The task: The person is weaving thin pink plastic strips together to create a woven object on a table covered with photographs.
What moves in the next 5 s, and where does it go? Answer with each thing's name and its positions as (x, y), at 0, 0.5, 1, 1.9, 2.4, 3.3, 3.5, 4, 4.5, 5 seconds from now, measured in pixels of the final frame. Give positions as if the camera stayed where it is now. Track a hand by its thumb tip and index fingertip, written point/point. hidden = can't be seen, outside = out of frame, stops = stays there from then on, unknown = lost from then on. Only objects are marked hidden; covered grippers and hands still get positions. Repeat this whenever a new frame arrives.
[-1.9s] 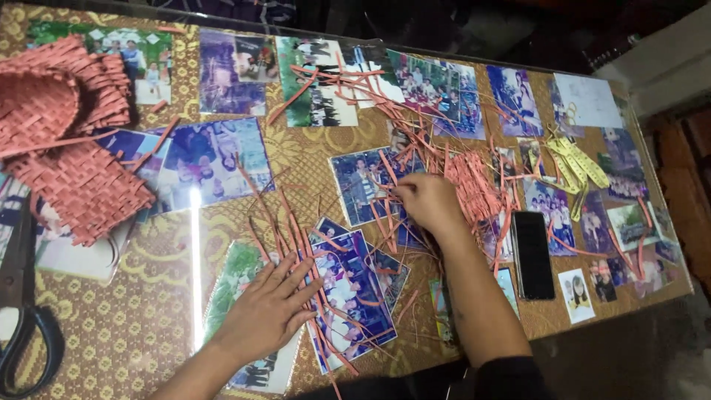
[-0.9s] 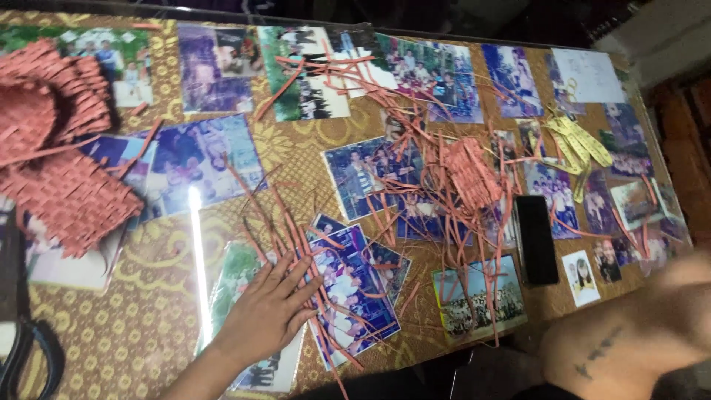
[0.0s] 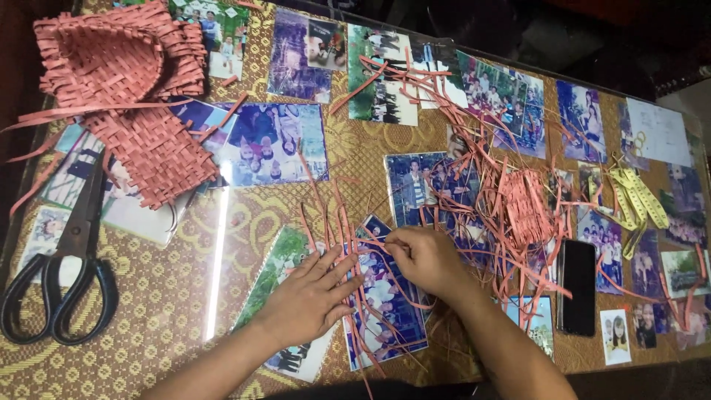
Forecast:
long pink plastic strip: (475, 251) (462, 243) (461, 240) (453, 234) (444, 227) hidden hidden (429, 211) (425, 211) (423, 213)
right hand: (391, 244)/(385, 246) (376, 238)/(370, 239) (375, 235)/(366, 237) (359, 239)/(351, 237) (356, 235)/(349, 238) (371, 232)/(355, 237) (374, 235)/(352, 233) (364, 232)/(359, 239) (347, 249)/(352, 242) (359, 249)/(346, 242)

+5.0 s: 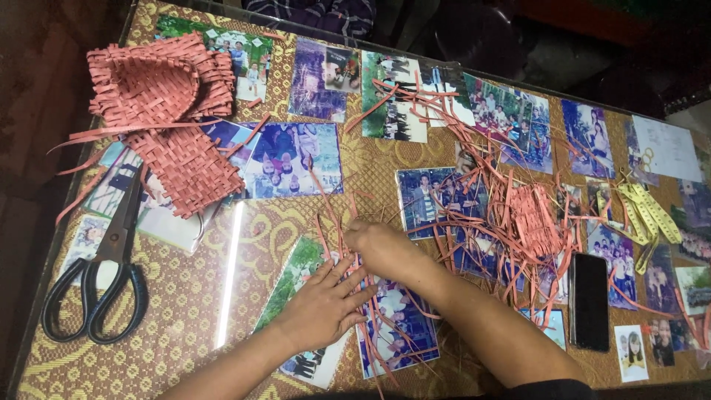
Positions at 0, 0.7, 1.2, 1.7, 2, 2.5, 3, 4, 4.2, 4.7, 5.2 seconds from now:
long pink plastic strip: (433, 224) (438, 227) (441, 228) (439, 227) (440, 228) (443, 229) (424, 237) (419, 248) (422, 245) (429, 244) (426, 250)
short pink plastic strip: (402, 279) (402, 279) (402, 279) (402, 279) (402, 279) (402, 279) (404, 274) (407, 262) (420, 262) (520, 246) hidden
right hand: (371, 259)/(359, 252) (353, 246)/(362, 254) (389, 241)/(386, 241) (378, 235)/(371, 239) (373, 240)/(373, 241) (385, 239)/(386, 248) (377, 250)/(370, 250) (407, 273)/(401, 249) (453, 256)/(440, 260) (494, 275)/(505, 278) (385, 261)/(380, 250)

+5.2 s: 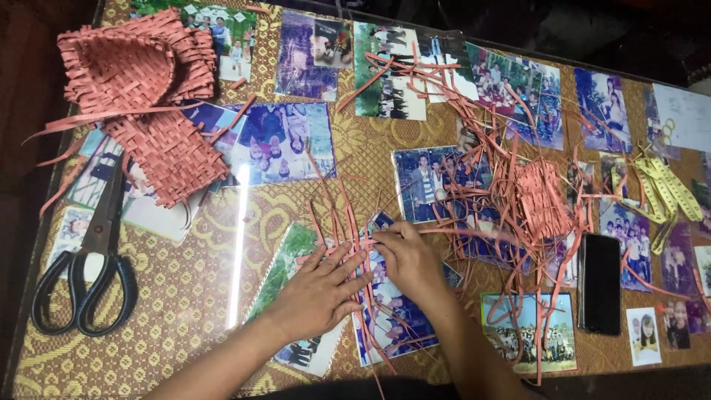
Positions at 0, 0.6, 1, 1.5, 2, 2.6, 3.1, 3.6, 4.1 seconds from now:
long pink plastic strip: (422, 232) (414, 217) (413, 227) (410, 229) (408, 233) (406, 231) (408, 234) (410, 230) (407, 225)
right hand: (379, 245)/(374, 233) (379, 238)/(371, 246) (374, 246)/(362, 245) (385, 255)/(365, 249) (379, 265)/(375, 259) (371, 253)/(370, 246) (389, 268)/(374, 259) (384, 261)/(375, 267) (391, 253)/(374, 261)

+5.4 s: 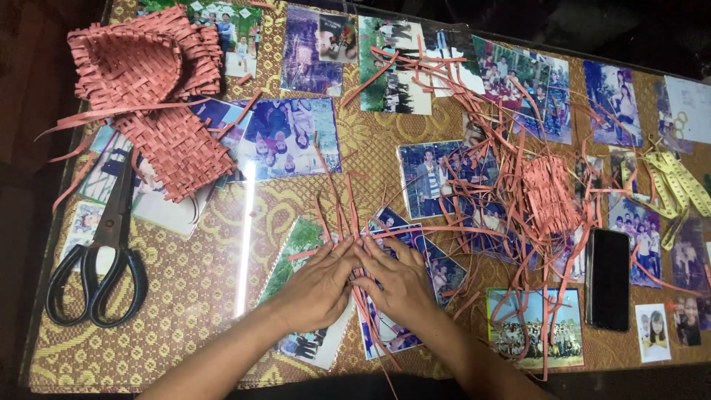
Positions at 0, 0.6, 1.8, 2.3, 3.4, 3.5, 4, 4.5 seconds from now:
left hand: (353, 290)/(367, 250) (341, 283)/(380, 259) (348, 271)/(343, 250) (347, 271)/(339, 252) (360, 277)/(350, 263) (358, 277)/(350, 263) (357, 287)/(354, 269) (355, 288)/(350, 268)
right hand: (355, 282)/(355, 247) (356, 282)/(354, 253) (351, 289)/(364, 246) (352, 287)/(359, 249) (364, 284)/(360, 261) (364, 284)/(359, 260) (363, 285)/(363, 256) (364, 270)/(359, 259)

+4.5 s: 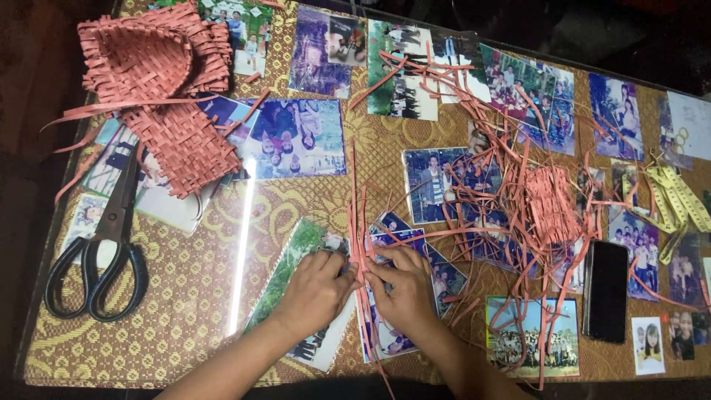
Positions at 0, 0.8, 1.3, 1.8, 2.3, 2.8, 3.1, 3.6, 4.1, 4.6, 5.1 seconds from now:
left hand: (359, 290)/(354, 270) (343, 294)/(369, 265) (354, 290)/(369, 263) (364, 290)/(374, 264) (353, 291)/(374, 261) (350, 289)/(371, 261) (352, 287)/(369, 258) (361, 293)/(371, 259) stops
right hand: (369, 273)/(364, 262) (364, 278)/(368, 260) (378, 288)/(378, 272) (385, 279)/(380, 266) (395, 293)/(372, 263) (375, 305)/(370, 264) (405, 351)/(396, 315) (414, 339)/(426, 334) (391, 316)/(390, 298) (378, 329)/(377, 304) (431, 324)/(420, 310)

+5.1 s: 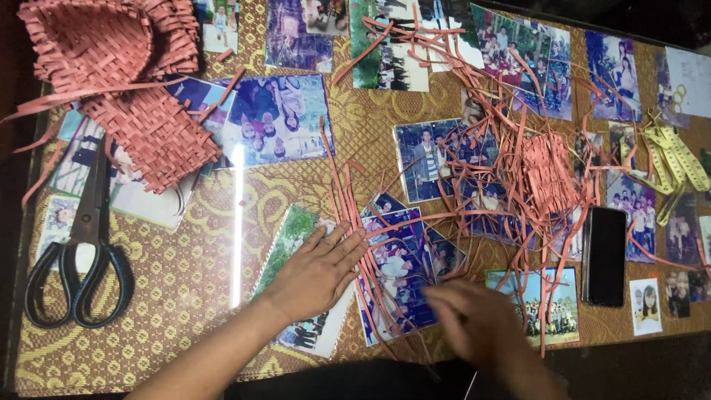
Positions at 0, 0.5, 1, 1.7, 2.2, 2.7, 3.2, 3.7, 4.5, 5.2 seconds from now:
right hand: (434, 304)/(422, 291) (360, 291)/(362, 268) (358, 304)/(374, 313) (351, 293)/(361, 256) (368, 278)/(360, 276) (394, 323)/(400, 356) (430, 317)/(437, 340) (438, 306)/(452, 301) (357, 295)/(367, 253) (358, 297)/(366, 248)

